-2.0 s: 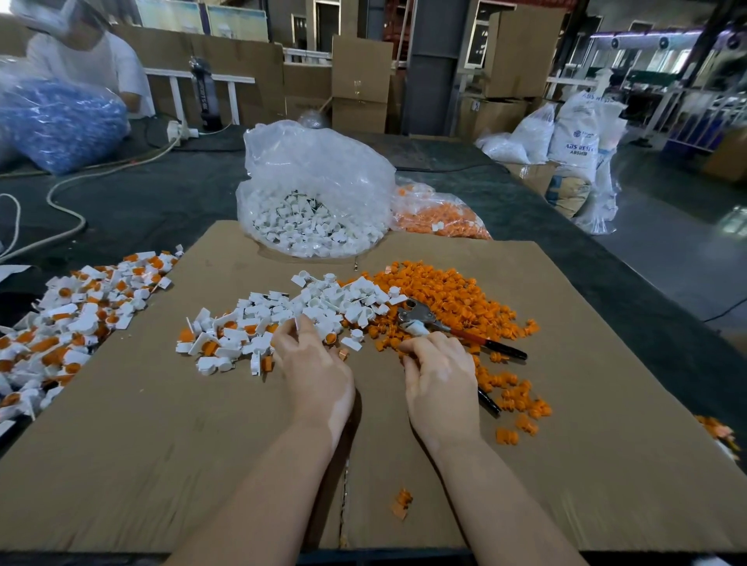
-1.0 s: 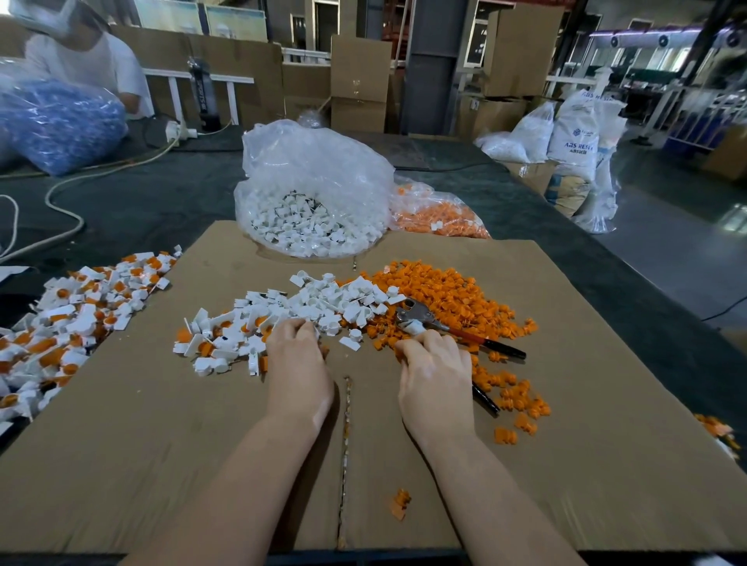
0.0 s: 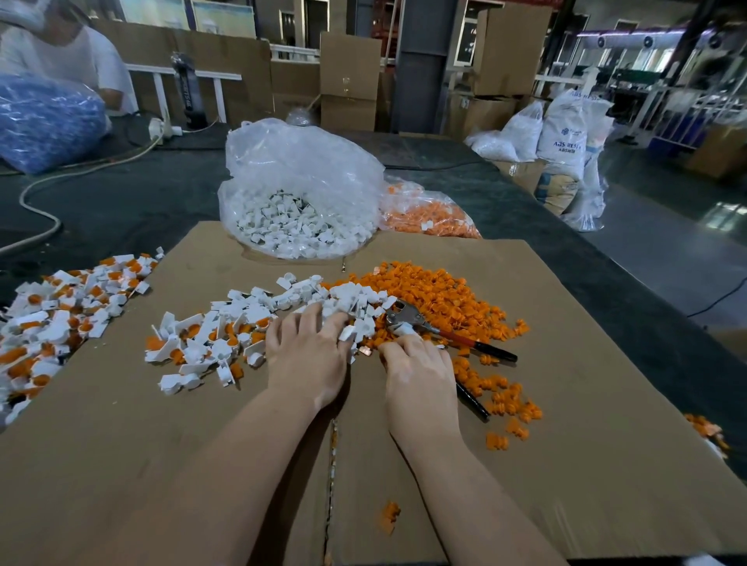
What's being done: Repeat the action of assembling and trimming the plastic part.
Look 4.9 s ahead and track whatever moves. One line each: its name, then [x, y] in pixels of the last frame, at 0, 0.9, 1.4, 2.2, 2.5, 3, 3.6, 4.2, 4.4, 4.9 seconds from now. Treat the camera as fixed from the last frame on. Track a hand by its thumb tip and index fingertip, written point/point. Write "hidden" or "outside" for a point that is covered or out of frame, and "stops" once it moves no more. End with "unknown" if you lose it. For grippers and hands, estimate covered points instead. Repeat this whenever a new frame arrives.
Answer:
pliers with red and black handles: [433, 333] [433, 333] [433, 333] [433, 333] [433, 333] [433, 333] [433, 333] [430, 340] [430, 336] [391, 355]
white plastic part: hidden [363, 351] [369, 364] [364, 365] [363, 361] [360, 356] [358, 353] [365, 344] [360, 340] [348, 332]
small orange plastic part: hidden hidden hidden [372, 362] [371, 366] [365, 359] [367, 359] [373, 351] [369, 346] hidden
left hand: [347, 327]/[346, 307] [354, 347]/[364, 334] [366, 355]/[371, 338] [357, 354]/[358, 347] [360, 364]/[365, 359] [350, 354]/[354, 348] [365, 353]/[361, 350] [370, 344]/[363, 344] [364, 339]/[359, 337] [350, 329]/[350, 330]
right hand: [398, 384]/[388, 364] [398, 386]/[393, 364] [394, 356]/[392, 349] [376, 357]/[381, 367] [376, 367]/[387, 380] [369, 363]/[370, 342] [367, 362]/[365, 348] [426, 353]/[450, 339] [419, 339]/[448, 327] [388, 362]/[408, 392]

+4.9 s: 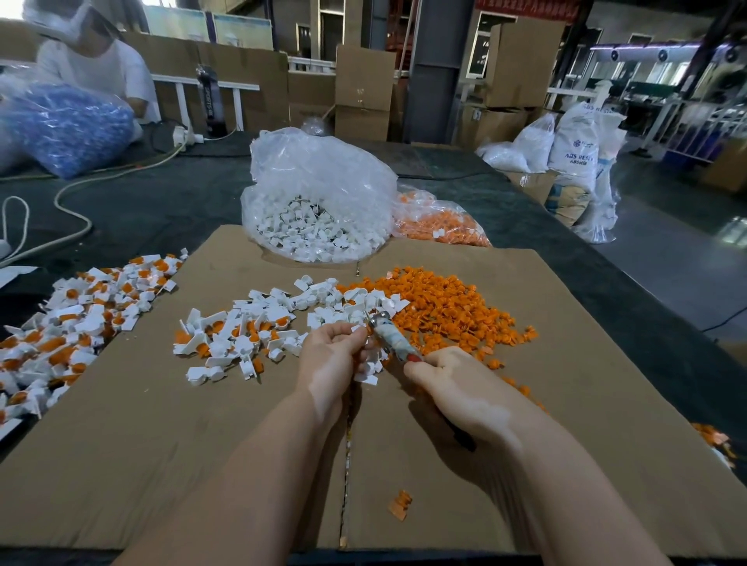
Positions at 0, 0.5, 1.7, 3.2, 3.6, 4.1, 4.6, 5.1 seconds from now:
pliers with red and black handles: [405, 354] [404, 358] [447, 337] stops
white plastic part: [363, 331] [360, 331] [381, 353] [372, 351] hidden hidden hidden hidden
small orange plastic part: hidden hidden [384, 360] [373, 347] hidden hidden hidden hidden
white plastic part: hidden hidden hidden hidden hidden hidden [389, 353] [392, 369]
left hand: [366, 329]/[365, 330] [360, 327]/[362, 331] [372, 340]/[388, 335] [377, 349]/[384, 332] [304, 335]/[278, 308] [364, 347]/[366, 337] [385, 352]/[391, 346] [394, 367]/[390, 361]
right hand: [402, 360]/[420, 389] [394, 357]/[410, 383] [402, 364]/[402, 346] [413, 359]/[412, 354] [425, 384]/[419, 382] [418, 374]/[412, 375] [406, 365]/[402, 361] [406, 362]/[402, 361]

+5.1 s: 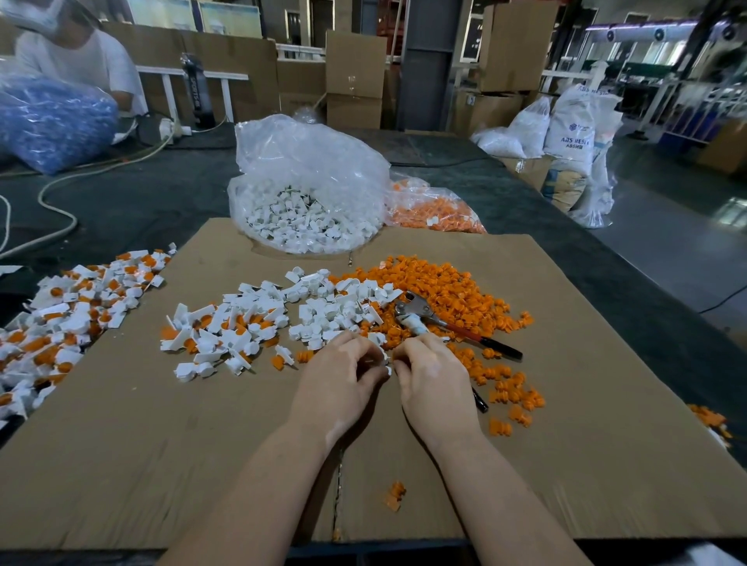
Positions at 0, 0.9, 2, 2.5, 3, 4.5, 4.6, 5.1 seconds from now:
white plastic part: [385, 359] [382, 358] [373, 348] stops
left hand: [387, 357]/[383, 351] [386, 353]/[386, 341] [372, 348]/[373, 350] [372, 355]/[374, 357] [376, 354]/[376, 359] [372, 355]/[373, 355] stops
right hand: [399, 352]/[395, 351] [394, 352]/[395, 356] [387, 354]/[398, 363] [384, 359]/[396, 371] [385, 360]/[396, 371] [383, 355]/[392, 364] [384, 356]/[392, 364] [378, 357]/[386, 362]

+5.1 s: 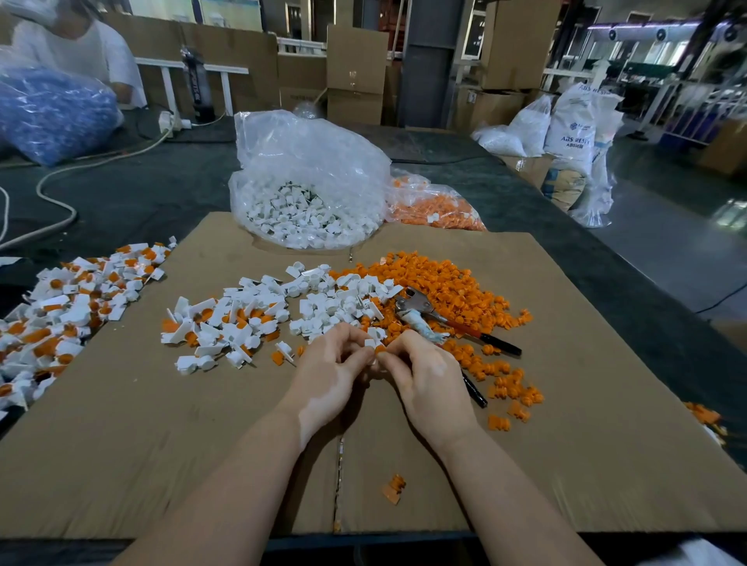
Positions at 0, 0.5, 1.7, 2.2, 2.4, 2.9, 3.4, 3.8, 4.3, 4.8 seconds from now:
right hand: [379, 351]/[386, 357] [380, 353]/[375, 333] [379, 355]/[375, 339] [379, 353]/[375, 341] [378, 355]/[376, 342] [378, 356]/[373, 341] [377, 358]/[373, 343] [377, 357]/[372, 342] [376, 358]/[371, 344] [428, 338]/[463, 318]

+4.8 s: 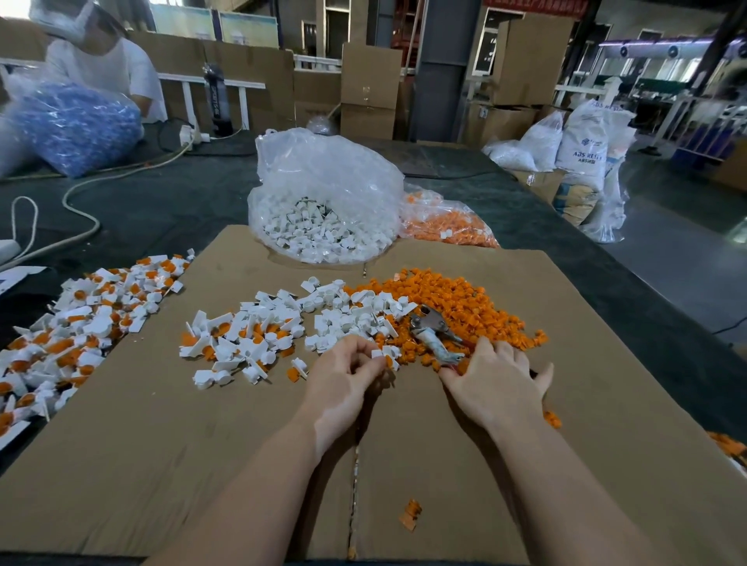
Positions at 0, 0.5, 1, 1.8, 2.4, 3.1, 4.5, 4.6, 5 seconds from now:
pliers with red and black handles: [453, 345] [439, 338] [416, 363] [413, 360] [452, 343] stops
white plastic part: [378, 355] [370, 338] [368, 332] [364, 337] [385, 346] [390, 355] [386, 355] [378, 346] [306, 318]
small orange plastic part: [388, 361] [378, 340] [377, 341] [374, 343] [382, 353] [393, 364] [391, 361] [376, 343] [304, 321]
left hand: [382, 354]/[380, 355] [372, 334]/[374, 341] [367, 332]/[376, 340] [365, 330]/[370, 337] [378, 339]/[384, 329] [401, 371]/[400, 342] [396, 364]/[395, 339] [385, 352]/[390, 332] [303, 322]/[310, 305]
right hand: [442, 357]/[477, 338] [432, 336]/[451, 348] [410, 363]/[437, 393] [401, 357]/[426, 371] [427, 352]/[469, 339] [402, 362]/[398, 360] [405, 363]/[396, 359] [413, 363]/[406, 351] [423, 376]/[410, 363]

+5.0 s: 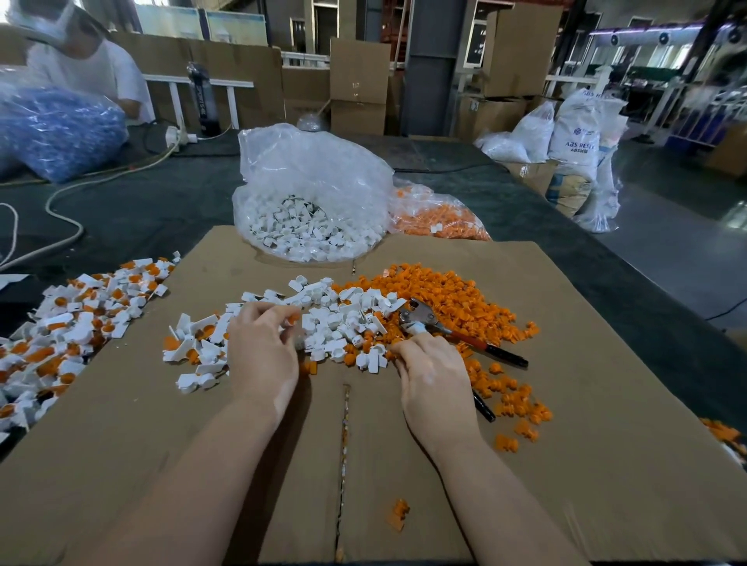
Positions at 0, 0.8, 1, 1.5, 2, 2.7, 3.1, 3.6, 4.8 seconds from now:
small orange plastic part: hidden hidden hidden [391, 351] [388, 355] [383, 361] stops
left hand: [288, 321]/[295, 304] [382, 361]/[376, 348] [378, 357]/[374, 349] [379, 363]/[380, 339] [374, 352]/[373, 340] [379, 355]/[379, 352] [379, 358]/[375, 357] stops
right hand: [412, 373]/[398, 360] [406, 378]/[395, 366] [406, 378]/[396, 361] [407, 373]/[396, 348] [394, 365]/[383, 339] [390, 361]/[389, 357] [391, 357]/[393, 358] [388, 365]/[391, 367] [385, 361]/[386, 362]

